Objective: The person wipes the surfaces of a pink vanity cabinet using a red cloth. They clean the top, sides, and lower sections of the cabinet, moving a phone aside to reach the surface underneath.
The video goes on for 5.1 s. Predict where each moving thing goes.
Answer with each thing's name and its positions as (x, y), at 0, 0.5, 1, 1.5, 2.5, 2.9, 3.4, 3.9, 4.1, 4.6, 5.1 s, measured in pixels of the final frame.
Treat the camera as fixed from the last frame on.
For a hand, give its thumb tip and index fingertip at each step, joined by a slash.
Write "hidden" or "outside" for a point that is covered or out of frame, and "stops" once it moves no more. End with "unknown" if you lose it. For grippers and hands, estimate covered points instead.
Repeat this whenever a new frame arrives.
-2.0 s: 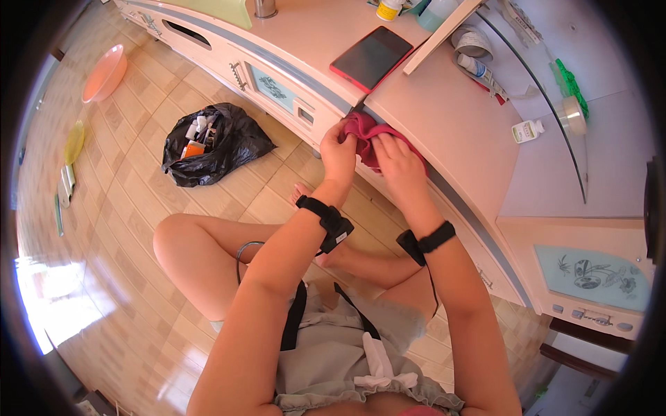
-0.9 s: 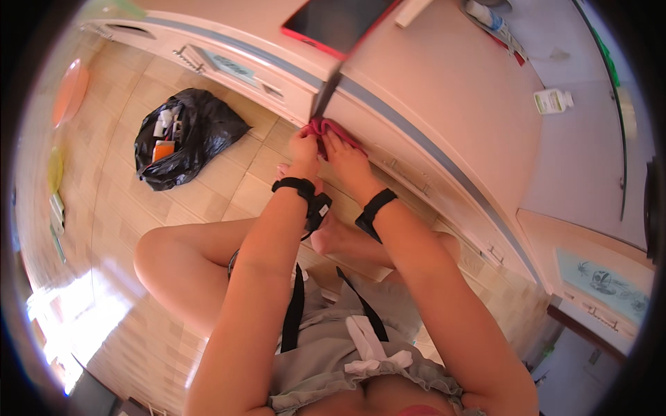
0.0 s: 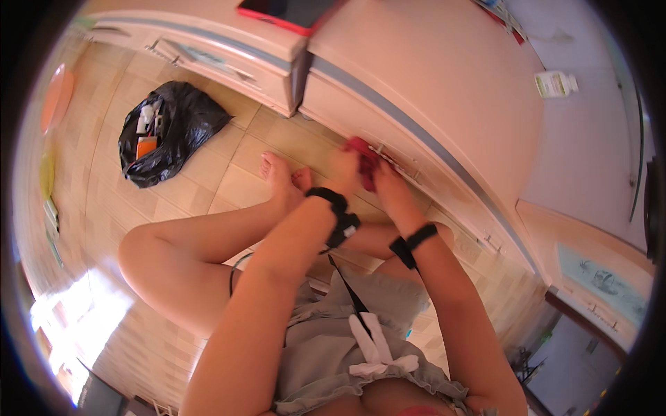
red cloth: (364, 161) (343, 147) (420, 196) (445, 214) (375, 166) (446, 215) (444, 221) (454, 232) (460, 239) (470, 243) (420, 214)
left hand: (357, 148)/(361, 145) (334, 139)/(338, 137) (414, 186)/(418, 180) (442, 210)/(448, 205) (361, 155)/(367, 147) (448, 210)/(453, 208) (452, 226)/(455, 223) (458, 240)/(460, 233) (463, 246)/(465, 239) (471, 252)/(473, 252) (437, 227)/(441, 222)
right hand: (377, 178)/(374, 168) (364, 172)/(359, 159) (431, 212)/(428, 200) (444, 225)/(443, 216) (389, 188)/(389, 187) (453, 228)/(453, 225) (454, 209)/(453, 201) (464, 222)/(467, 215) (473, 226)/(474, 220) (481, 235)/(481, 230) (427, 190)/(426, 183)

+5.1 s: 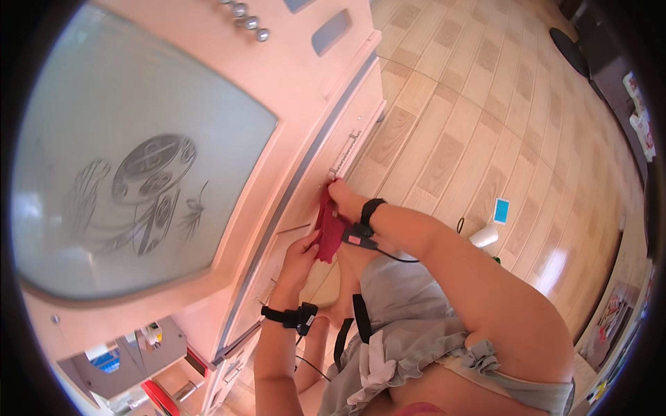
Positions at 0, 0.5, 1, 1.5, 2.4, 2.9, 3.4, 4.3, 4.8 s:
red cloth: (329, 224) (282, 301) (242, 276) (24, 242) hidden hidden (220, 308) (211, 339) (193, 297)
left hand: (312, 249)/(315, 234) (285, 317)/(283, 303) (255, 301)/(235, 295) (133, 283)/(87, 290) unknown
right hand: (319, 195)/(314, 195) (270, 256)/(264, 262) (241, 258)/(223, 235) unknown

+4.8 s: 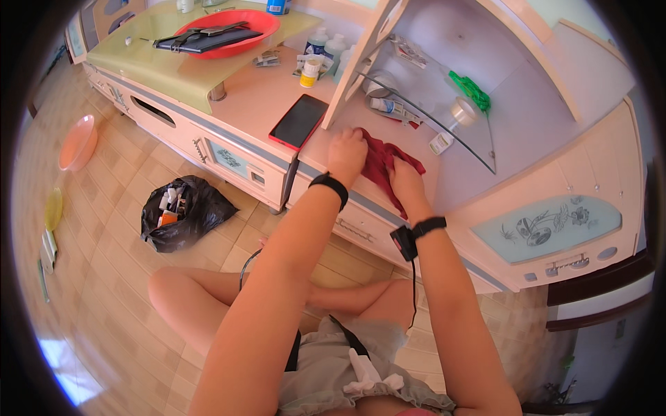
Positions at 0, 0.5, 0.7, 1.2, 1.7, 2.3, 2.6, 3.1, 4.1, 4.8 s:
red cloth: (382, 166) (377, 169) (366, 166) (366, 166) (368, 167) (366, 166) (369, 167) (367, 165) (383, 172) (371, 151)
phone in red case: (299, 122) (299, 122) (297, 118) (291, 111) (282, 109) (284, 108) (274, 113) (398, 97) (423, 86) (423, 86)
left hand: (362, 148)/(360, 146) (326, 150)/(327, 134) (297, 129)/(282, 106) (303, 120)/(277, 102) (299, 121)/(263, 97) (288, 137)/(256, 104) (272, 146)/(241, 105) (374, 140)/(374, 50) (407, 158)/(426, 137) (367, 157)/(370, 136)
right hand: (389, 166)/(391, 161) (388, 174)/(394, 163) (383, 171)/(389, 160) (384, 173)/(390, 162) (384, 174)/(390, 163) (383, 172)/(390, 163) (383, 171)/(390, 163) (381, 170)/(386, 162) (381, 171)/(390, 162) (371, 160)/(384, 146)

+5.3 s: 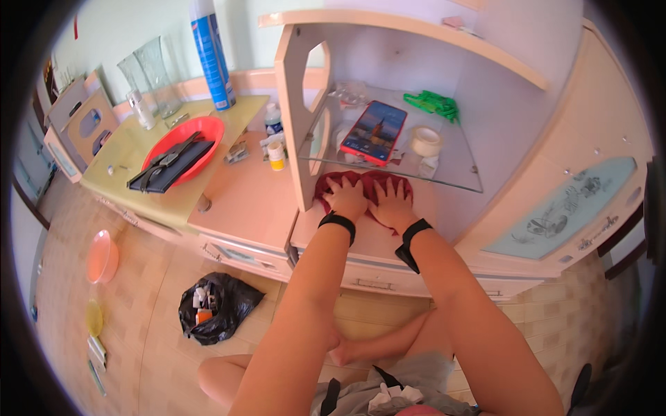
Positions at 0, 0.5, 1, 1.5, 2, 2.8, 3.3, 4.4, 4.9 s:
red cloth: (364, 190) (366, 214) (370, 240) (350, 232) (327, 230) (373, 238) (324, 227) (258, 232) (232, 222)
left hand: (365, 202)/(358, 182) (362, 220)/(358, 202) (360, 253)/(361, 235) (344, 252)/(339, 220) (310, 244)/(309, 223) (354, 248)/(362, 236) (309, 236)/(310, 235) (279, 250)/(254, 238) (248, 236)/(226, 230)

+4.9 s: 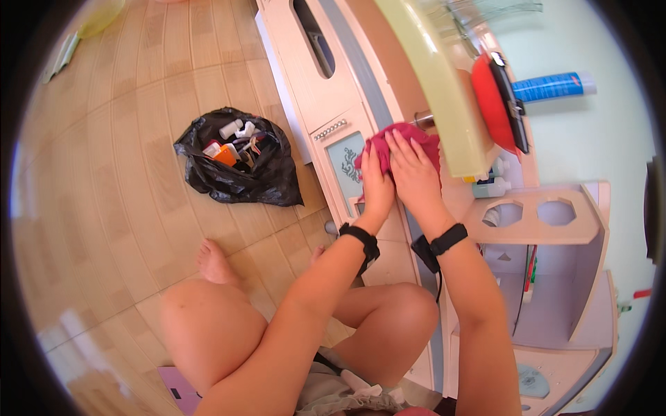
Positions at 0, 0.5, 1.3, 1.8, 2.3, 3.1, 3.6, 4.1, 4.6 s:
red cloth: (398, 151) (384, 100) (402, 213) (372, 152) (340, 177) (375, 225) (431, 190) (406, 131) (403, 131)
left hand: (382, 171)/(375, 142) (361, 116)/(350, 100) (386, 235)/(392, 220) (360, 165)/(353, 147) (334, 187)/(324, 176) (372, 233)/(368, 221) (429, 198)/(442, 179) (419, 131)/(420, 113) (421, 134)/(419, 131)
right hand: (398, 168)/(396, 149) (370, 110)/(371, 98) (413, 228)/(404, 208) (367, 158)/(358, 140) (333, 180)/(324, 170) (376, 239)/(377, 237) (439, 227)/(443, 203) (415, 167)/(419, 146) (414, 171)/(418, 152)

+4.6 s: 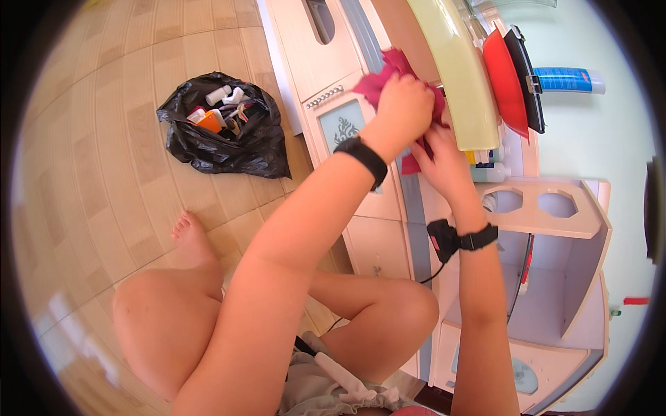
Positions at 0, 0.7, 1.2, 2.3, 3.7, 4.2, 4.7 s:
red cloth: (404, 102) (392, 86) (418, 166) (420, 148) (420, 188) (418, 177) (392, 120)
left hand: (422, 107)/(420, 103) (392, 53)/(398, 49) (403, 146)/(422, 141) (414, 139)/(414, 134) (398, 181)/(418, 175) (390, 162)/(421, 158) (352, 82)/(382, 77)
right hand: (413, 144)/(418, 125) (395, 116)/(399, 111) (413, 196)/(416, 185) (415, 169)/(413, 165) (409, 220)/(420, 202) (406, 212)/(416, 195) (398, 147)/(396, 136)

